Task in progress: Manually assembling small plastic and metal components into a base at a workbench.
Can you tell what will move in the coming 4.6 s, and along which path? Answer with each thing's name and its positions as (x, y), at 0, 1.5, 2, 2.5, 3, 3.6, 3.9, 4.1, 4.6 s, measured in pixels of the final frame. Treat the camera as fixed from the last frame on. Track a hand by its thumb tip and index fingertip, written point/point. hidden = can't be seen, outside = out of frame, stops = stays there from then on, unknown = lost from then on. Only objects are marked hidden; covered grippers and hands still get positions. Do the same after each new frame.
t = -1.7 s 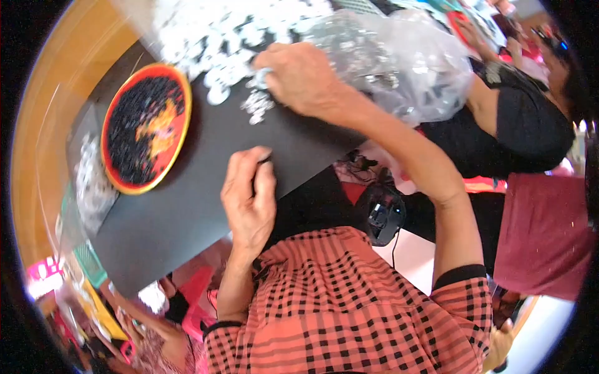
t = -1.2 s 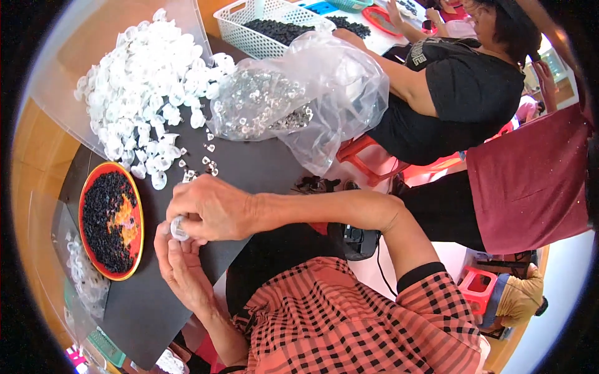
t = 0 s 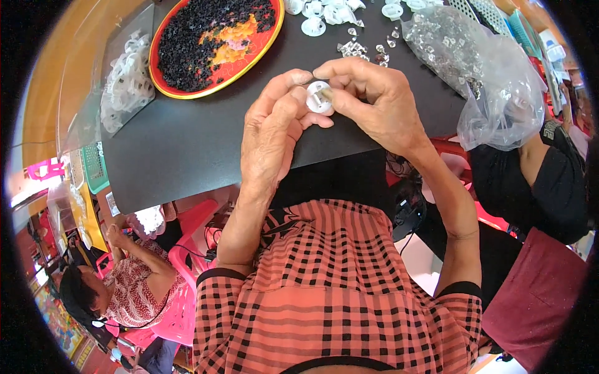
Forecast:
round white plastic base: (320, 97) (330, 105) (333, 102) (335, 113) (326, 110) stops
left hand: (293, 90)/(310, 76) (308, 94)/(324, 84) (308, 96)/(329, 85) (315, 108)/(331, 95) (305, 106)/(323, 92) (309, 106)/(326, 92) stops
right hand: (328, 92)/(322, 82) (340, 99)/(331, 85) (341, 100)/(336, 85) (345, 106)/(337, 94) (402, 65)/(397, 53) (396, 56)/(391, 45) (376, 59)/(375, 54) (380, 51)/(381, 48) (379, 54)/(377, 47)

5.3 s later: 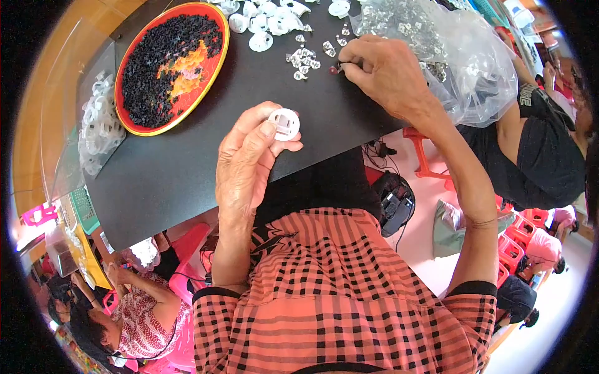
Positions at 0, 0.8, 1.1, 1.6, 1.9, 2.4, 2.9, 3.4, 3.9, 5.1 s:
small metal contact clip: (336, 69) (347, 65) (353, 65) (345, 70) (329, 78) (298, 94) (285, 115) (283, 113) (279, 115) (269, 129)
right hand: (351, 65)/(351, 62) (353, 70)/(346, 55) (359, 73)/(352, 55) (349, 74)/(348, 64) (338, 86)/(331, 73) (317, 97)/(307, 91) (307, 113)/(299, 108) (303, 114)/(296, 107) (302, 118)/(298, 112) (305, 117)/(292, 116)

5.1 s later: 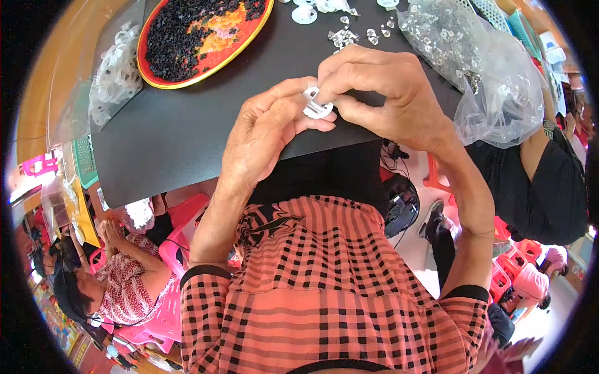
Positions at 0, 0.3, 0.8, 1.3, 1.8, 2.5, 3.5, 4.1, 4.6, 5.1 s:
small metal contact clip: (314, 95) (311, 96) (313, 97) (316, 98) (319, 98) (322, 98) (323, 102) stops
left hand: (294, 98)/(321, 83) (294, 98)/(319, 83) (286, 92)/(312, 83) (289, 86)/(321, 88) (288, 87)/(321, 85) (290, 87)/(318, 83) (292, 86)/(321, 86) (292, 89)/(321, 88) (293, 89)/(323, 88) (293, 96)/(316, 84)
right hand: (342, 97)/(331, 92) (339, 96)/(327, 94) (333, 91)/(323, 87) (331, 93)/(312, 87) (331, 98)/(312, 93) (340, 90)/(328, 82) (343, 106)/(341, 100) (334, 114)/(334, 109) (340, 117)/(332, 102) (336, 114)/(330, 102)

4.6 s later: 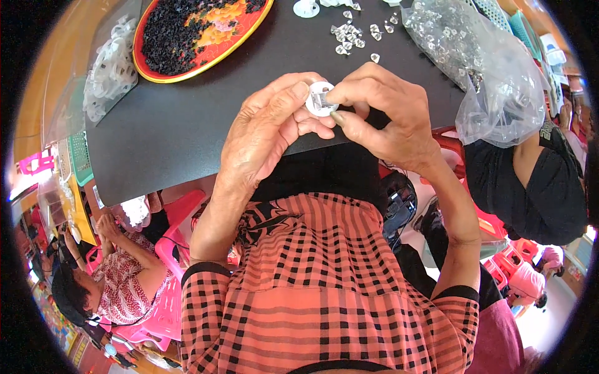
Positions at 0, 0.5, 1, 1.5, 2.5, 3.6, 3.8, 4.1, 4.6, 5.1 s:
round white plastic base: (322, 99) (322, 94) (317, 95) (323, 97) (325, 97) (330, 97) (329, 97) (327, 93) (333, 93) (335, 93)
left hand: (294, 83)/(324, 83) (294, 90)/(318, 78) (300, 93)/(321, 79) (308, 100)/(327, 82) (310, 103)/(330, 83) (314, 98)/(331, 84) (317, 98)/(331, 82) (321, 99)/(330, 77) (329, 99)/(333, 81) (328, 98)/(335, 80)
right hand: (342, 112)/(334, 97) (338, 109)/(333, 97) (331, 106)/(326, 92) (340, 99)/(326, 90) (348, 98)/(328, 87) (349, 101)/(337, 89) (350, 106)/(337, 90) (350, 105)/(338, 88) (358, 93)/(348, 87) (355, 102)/(354, 92)

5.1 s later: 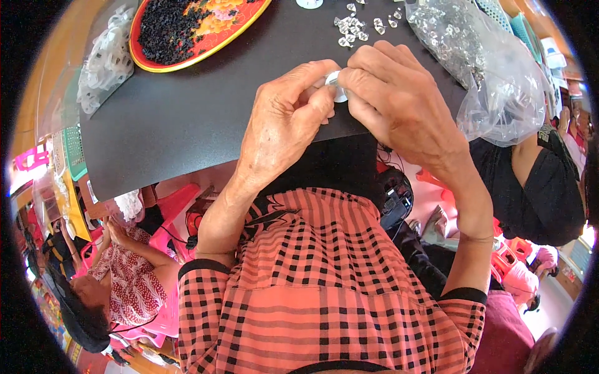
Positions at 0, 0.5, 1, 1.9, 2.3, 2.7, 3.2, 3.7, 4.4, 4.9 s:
round white plastic base: (336, 86) (337, 87) (335, 85) (336, 83) (338, 84) (338, 86) (333, 83) (334, 82) (326, 77) (325, 78)
left hand: (329, 91)/(336, 73) (325, 96)/(334, 73) (325, 90)/(332, 72) (325, 82)/(336, 68) (325, 81)/(337, 71) (327, 84)/(336, 70) (327, 80)/(334, 68) (313, 73)/(322, 58) (297, 70)/(330, 66) (298, 65)/(333, 64)
right hand: (357, 95)/(357, 86) (360, 99)/(350, 85) (358, 100)/(349, 84) (360, 97)/(347, 79) (361, 89)/(355, 79) (359, 96)/(355, 92) (363, 96)/(354, 64) (335, 101)/(334, 65) (334, 92)/(332, 56) (351, 88)/(345, 74)

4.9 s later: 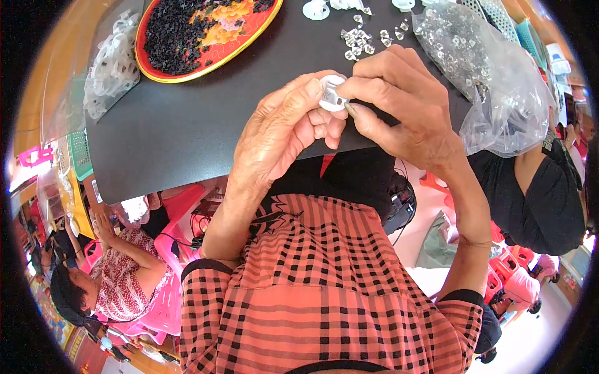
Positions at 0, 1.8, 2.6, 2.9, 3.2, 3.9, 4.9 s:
round white plastic base: (332, 93) (346, 94) (323, 104) (329, 107) (333, 108) stops
left hand: (306, 80)/(341, 78) (331, 87)/(351, 80) (306, 99)/(333, 90) (315, 104)/(340, 95) (319, 105)/(344, 96) (326, 109)/(347, 99) (327, 107)/(346, 99)
right hand: (358, 103)/(352, 91) (363, 101)/(356, 94) (260, 13)/(243, 12) (256, 19)/(246, 18) (245, 4)/(246, 4) (240, 23)/(243, 17) (235, 24)/(230, 21)

